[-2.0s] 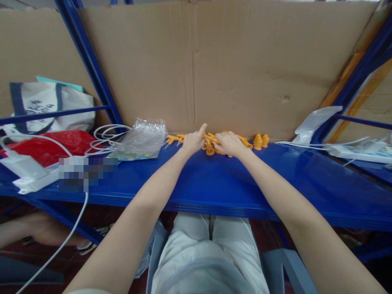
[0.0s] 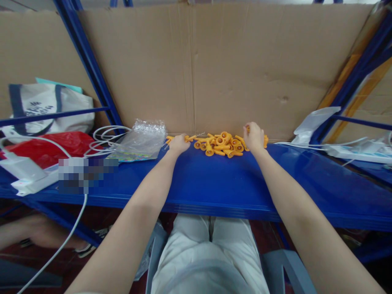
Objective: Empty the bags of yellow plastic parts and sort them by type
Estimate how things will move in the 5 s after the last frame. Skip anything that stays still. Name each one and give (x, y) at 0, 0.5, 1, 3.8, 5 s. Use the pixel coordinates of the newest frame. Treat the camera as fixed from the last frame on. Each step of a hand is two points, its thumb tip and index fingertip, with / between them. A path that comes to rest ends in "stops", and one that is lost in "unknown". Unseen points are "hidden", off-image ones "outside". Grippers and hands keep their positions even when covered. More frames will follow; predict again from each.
yellow plastic cap: (248, 129) (267, 146) (266, 144) hidden (265, 143)
right hand: (246, 128)/(242, 127) (265, 144)/(267, 138) (262, 146)/(261, 146) unknown

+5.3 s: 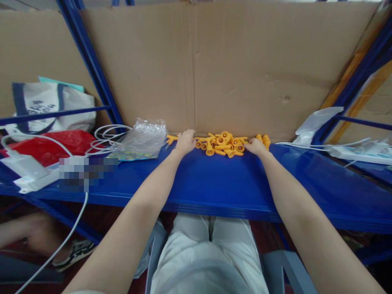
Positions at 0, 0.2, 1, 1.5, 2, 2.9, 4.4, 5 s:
yellow plastic cap: hidden hidden (212, 136) (213, 139) (212, 137) (220, 143) (217, 144) (211, 140)
left hand: (193, 139)/(195, 135) (199, 143)/(203, 140) (206, 137)/(208, 122) (201, 137)/(205, 139) (201, 136)/(205, 138) (211, 141)/(215, 144) (209, 145)/(213, 146) (209, 144)/(206, 144)
right hand: (244, 144)/(245, 145) (248, 138)/(246, 143) (216, 140)/(211, 134) (214, 142)/(212, 137) (214, 140)/(214, 136) (219, 146)/(222, 144) (220, 144)/(221, 141) (216, 144)/(216, 140)

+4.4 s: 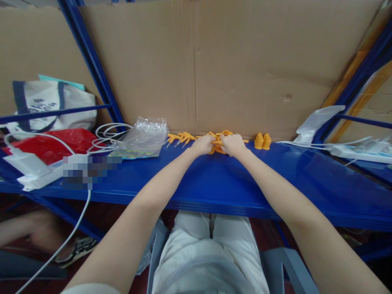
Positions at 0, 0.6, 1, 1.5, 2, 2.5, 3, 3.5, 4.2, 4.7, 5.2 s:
yellow T-handle corkscrew: (211, 136) (203, 136) (203, 135) (205, 139) stops
yellow plastic cap: (218, 142) (212, 139) (213, 138) (215, 137) (213, 139) (216, 138) (213, 139) (213, 138) (240, 127) (259, 141) (260, 145)
left hand: (210, 144)/(213, 145) (210, 142)/(206, 143) (211, 140)/(207, 141) (211, 138)/(207, 142) (209, 141)/(204, 143) (210, 138)/(207, 145) (209, 142)/(204, 144) stops
right hand: (221, 142)/(221, 140) (217, 143)/(217, 138) (217, 142)/(217, 138) (219, 138)/(216, 136) (216, 143)/(216, 140) (218, 139)/(215, 137) (215, 144)/(215, 141) (220, 140)/(217, 138) (236, 129)/(236, 126) (257, 139)/(262, 138) (258, 142)/(263, 140)

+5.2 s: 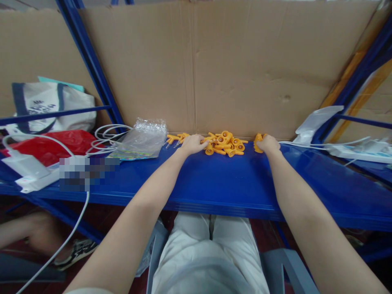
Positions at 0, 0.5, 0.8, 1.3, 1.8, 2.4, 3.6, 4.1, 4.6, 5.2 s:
yellow T-handle corkscrew: (204, 140) (204, 138) (208, 133) (219, 125) (227, 127) (228, 128) (178, 136) (177, 137) hidden hidden
left hand: (207, 141)/(202, 145) (209, 144)/(206, 143) (208, 142)/(211, 141) (215, 140)/(225, 132) (224, 145)/(228, 140) (220, 141)/(225, 140) (180, 138)/(181, 139) (185, 140)/(178, 139) (182, 136)/(184, 134) (207, 148)/(213, 147)
right hand: (257, 142)/(262, 140) (243, 135)/(242, 135) (217, 144)/(222, 149) (215, 142)/(224, 144) (217, 137)/(223, 138) (218, 139)/(221, 140) (224, 137)/(224, 137) (226, 138)/(226, 138) (225, 142)/(225, 145) (218, 150)/(215, 150)

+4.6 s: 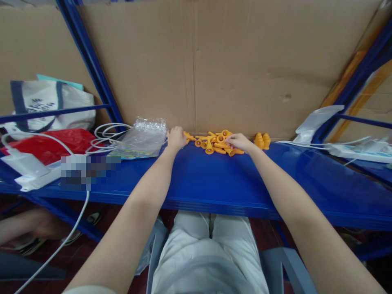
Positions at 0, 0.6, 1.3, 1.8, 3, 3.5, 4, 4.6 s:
left hand: (183, 135)/(184, 133) (207, 147)/(213, 146) (207, 136)/(210, 136) (207, 138)/(210, 139) (207, 143)/(208, 141) (210, 145)/(211, 143) (211, 147)/(211, 146) (212, 150)/(212, 153)
right hand: (226, 142)/(226, 144) (218, 149)/(215, 149) (213, 128)/(217, 143) (214, 134)/(221, 139) (214, 144)/(215, 141) (213, 146)/(212, 145) (217, 147)/(213, 143) (220, 144)/(216, 140)

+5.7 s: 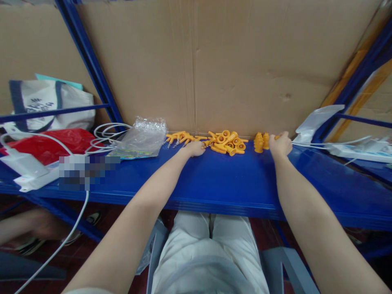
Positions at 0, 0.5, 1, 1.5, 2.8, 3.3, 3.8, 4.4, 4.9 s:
yellow T-handle corkscrew: (204, 145) (204, 144) (204, 144) (204, 144) (183, 124) (182, 132) (181, 135) (181, 135) hidden
yellow plastic cap: (274, 138) (268, 144) stops
yellow capped corkscrew: hidden hidden hidden hidden (201, 139) (201, 139) (201, 139) (203, 136) (199, 126)
left hand: (203, 149)/(202, 150) (203, 149)/(202, 149) (203, 149)/(203, 150) (203, 148)/(203, 149) (188, 132)/(190, 133) (189, 144)/(186, 135) unknown
right hand: (273, 135)/(277, 133) (268, 138)/(272, 140) (267, 139)/(272, 142) (270, 140)/(273, 143) (274, 142)/(272, 143) (273, 143)/(272, 143) (273, 143)/(272, 143) (273, 142)/(271, 143) (270, 125)/(265, 128)

